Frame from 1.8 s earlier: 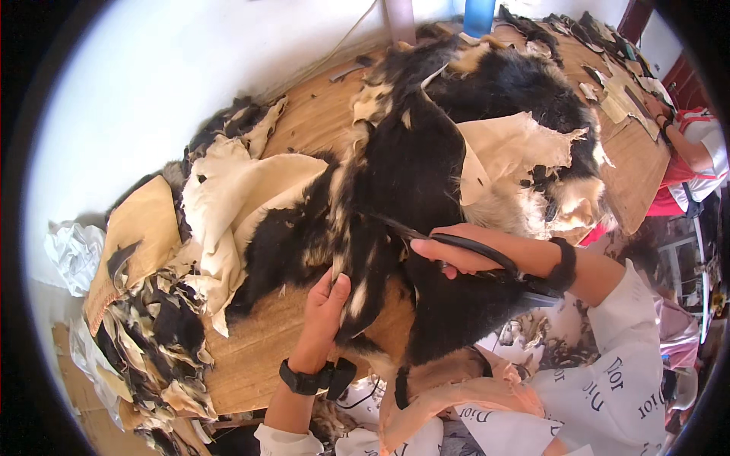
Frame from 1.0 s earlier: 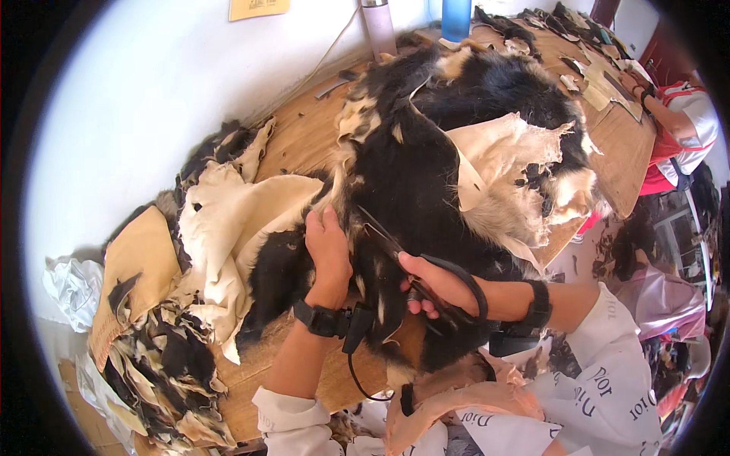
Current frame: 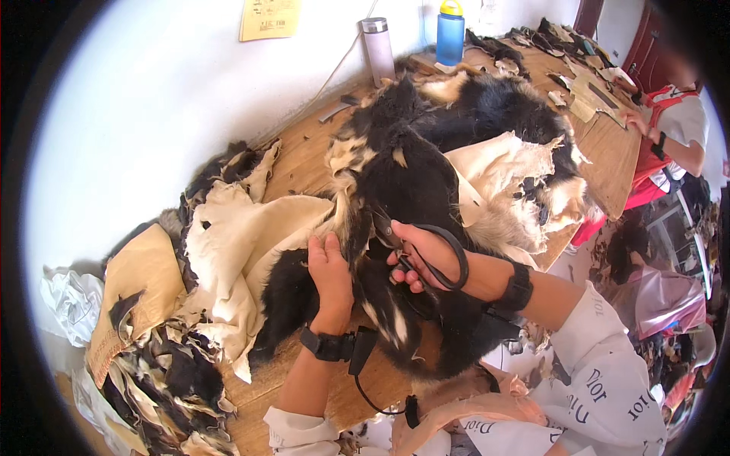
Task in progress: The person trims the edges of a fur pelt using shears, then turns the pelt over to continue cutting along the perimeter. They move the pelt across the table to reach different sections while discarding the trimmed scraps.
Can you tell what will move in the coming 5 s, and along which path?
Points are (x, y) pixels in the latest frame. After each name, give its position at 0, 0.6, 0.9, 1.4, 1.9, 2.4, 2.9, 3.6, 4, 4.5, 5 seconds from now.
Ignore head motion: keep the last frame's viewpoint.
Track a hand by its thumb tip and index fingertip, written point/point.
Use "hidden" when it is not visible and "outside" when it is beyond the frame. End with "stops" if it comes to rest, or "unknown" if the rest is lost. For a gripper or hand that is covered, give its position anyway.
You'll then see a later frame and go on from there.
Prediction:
large black-handled shears: (404, 249) (405, 252) (404, 241) (415, 243) (370, 252) (396, 253) (386, 348) (382, 342) (387, 305) (333, 291) (372, 242)
black fur pelt: (420, 205) (424, 213) (429, 211) (407, 221) (412, 256) stops
black fur strip with cream streaks: (374, 291) (367, 292) (369, 297) (338, 313) (337, 328) (306, 391) outside hidden hidden hidden hidden
left hand: (326, 234)/(326, 229) (320, 244)/(324, 234) (325, 250)/(328, 240) (292, 261)/(299, 253) (304, 281)/(307, 267) (305, 418)/(301, 405) outside outside outside outside outside
right hand: (394, 225)/(391, 256) (400, 240)/(400, 274) (402, 229)/(404, 266) (400, 247)/(427, 263) (352, 250)/(386, 273) (375, 257)/(401, 266) (365, 355)/(393, 349) (376, 356)/(398, 343) (378, 321)/(381, 299) (341, 310)/(338, 287) (370, 263)/(381, 252)

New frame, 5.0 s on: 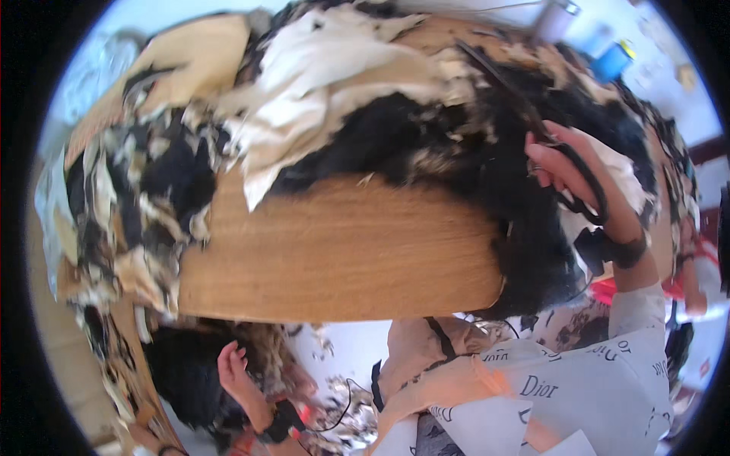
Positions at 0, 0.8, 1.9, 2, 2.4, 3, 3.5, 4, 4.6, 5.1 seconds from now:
large black-handled shears: (543, 135) (583, 310) (648, 312) (659, 296) (665, 151) (628, 133) (549, 209) (479, 260) (498, 248) (505, 242)
black fur pelt: (511, 188) (511, 188) (579, 192) (588, 183) (547, 128) (460, 159) (509, 168) (484, 169) stops
left hand: (233, 352)/(234, 343) (483, 96)/(490, 96) (485, 10)/(476, 7) outside outside (313, 215)/(312, 205) (340, 196)/(343, 194) (328, 194)/(329, 190) (316, 217)/(307, 210) (397, 179)/(395, 175)
right hand: (535, 149)/(535, 151) (574, 310)/(589, 303) (633, 321)/(644, 307) (651, 307)/(661, 289) (662, 157)/(664, 134) (625, 136)/(633, 122) (548, 234)/(550, 231) (480, 260)/(491, 304) (484, 248)/(499, 271) (495, 253)/(511, 256)

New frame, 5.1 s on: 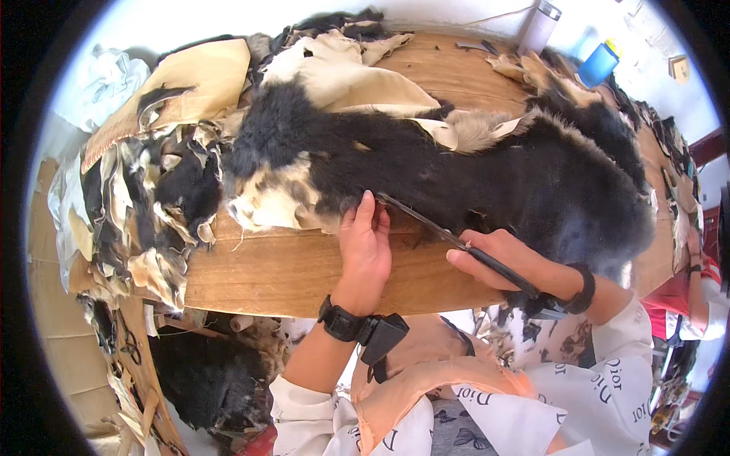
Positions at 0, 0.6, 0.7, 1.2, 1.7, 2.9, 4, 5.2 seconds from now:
large black-handled shears: (465, 246) (456, 237) (461, 236) (460, 229) (428, 230) (384, 182) (337, 176) (334, 189)
black fur pelt: (445, 182) (438, 177) (439, 176) (424, 178) (417, 181) (358, 159) (342, 155) (359, 152)
cream and black fur scrap: hidden hidden hidden hidden hidden (305, 211) (281, 224) (267, 218)
left hand: (365, 194)/(366, 191) (373, 204)/(363, 192) (374, 204)/(365, 192) (370, 210)/(360, 199) (363, 223)/(358, 210) (342, 265)/(345, 254) (251, 257)/(263, 256) (218, 198)/(219, 192)
right hand: (452, 256)/(475, 260) (448, 234)/(470, 263) (449, 227)/(467, 262) (446, 240)/(475, 242) (408, 227)/(430, 252) (360, 187)/(401, 203) (324, 192)/(363, 181) (316, 198)/(352, 202)

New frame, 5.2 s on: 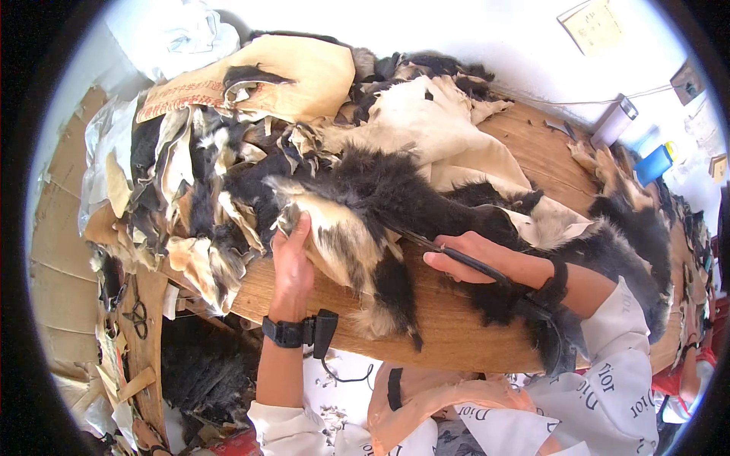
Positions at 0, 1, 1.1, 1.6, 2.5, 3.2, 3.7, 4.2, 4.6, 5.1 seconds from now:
large black-handled shears: (439, 249) (406, 239) (393, 237) (347, 243) (487, 205) (594, 227) (568, 308) (492, 254) (472, 255) (458, 268)
black fur pelt: (479, 226) (477, 220) (471, 220) (466, 237) (485, 289) (485, 289) (524, 279) (529, 279) (528, 281) (531, 291)
cream and black fur scrap: (356, 253) (329, 259) (323, 258) (307, 288) (256, 385) hidden hidden hidden hidden hidden
left hand: (308, 216)/(306, 208) (307, 233)/(307, 218) (306, 236)/(311, 225) (284, 273)/(291, 258) (234, 412)/(222, 403) (256, 341)/(256, 331) (428, 230)/(424, 201) (410, 254)/(419, 217) (407, 272)/(431, 243) (405, 281)/(422, 250)
right hand: (428, 256)/(447, 262) (387, 243)/(417, 269) (379, 239)/(403, 267) (318, 214)/(340, 254) (488, 175)/(473, 220) (604, 208)/(585, 233) (555, 314)/(561, 315) (492, 272)/(502, 251) (468, 275)/(486, 227) (465, 292)/(482, 239)

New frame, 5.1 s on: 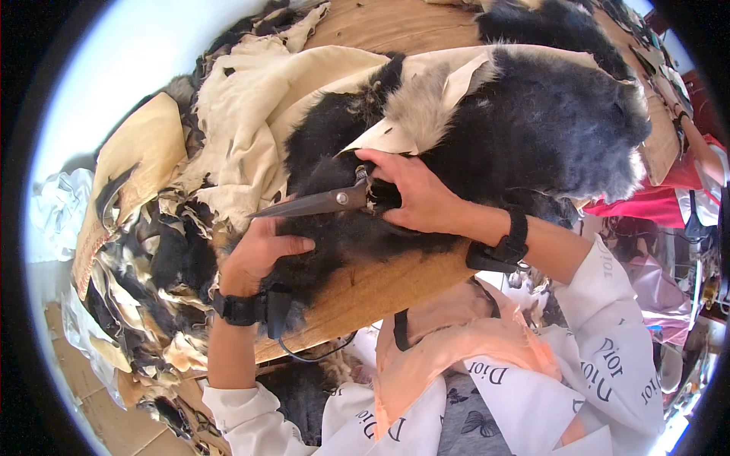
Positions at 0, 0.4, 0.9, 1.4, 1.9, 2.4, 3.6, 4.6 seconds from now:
large black-handled shears: (359, 197) (363, 214) (365, 193) (364, 207) (354, 194) (360, 191) (353, 181) (330, 225)
black fur pelt: (456, 165) (453, 169) (448, 175) (442, 181) (442, 179) (434, 179) (439, 187) (417, 194)
left hand: (313, 251)/(316, 207) (313, 258)/(303, 201) (298, 279)/(283, 220) (314, 279)/(309, 235) (310, 271)/(311, 231) (311, 268)/(301, 234) (322, 251)/(318, 237) (286, 273)/(286, 246)
right hand: (388, 213)/(360, 152) (383, 221)/(365, 163) (382, 208)/(363, 155) (387, 214)/(359, 163) (377, 205)/(353, 166) (374, 215)/(360, 174) (369, 203)/(352, 168) (349, 239)/(328, 211)

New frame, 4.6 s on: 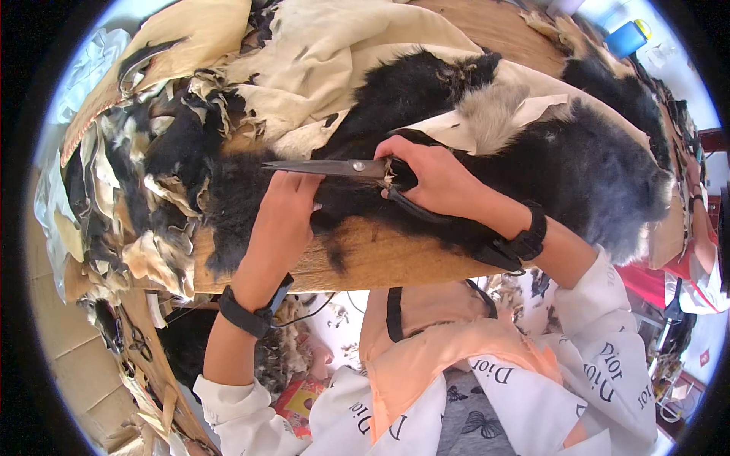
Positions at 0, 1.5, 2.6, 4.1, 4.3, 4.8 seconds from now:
large black-handled shears: (376, 171) (380, 171) (382, 164) (464, 178) (463, 179) (458, 190)
black fur pelt: (479, 177) (484, 176) (481, 178) (477, 201) (477, 201) (471, 208)
left hand: (303, 204)/(318, 174) (356, 183)/(356, 176) (362, 200)/(362, 181) (349, 198)/(352, 193) (348, 196)/(352, 192) (326, 207)/(335, 196)
right hand: (388, 193)/(382, 156) (398, 189)/(392, 140) (394, 186)/(391, 141) (481, 196)/(479, 158) (487, 188)/(477, 156) (481, 192)/(481, 174)

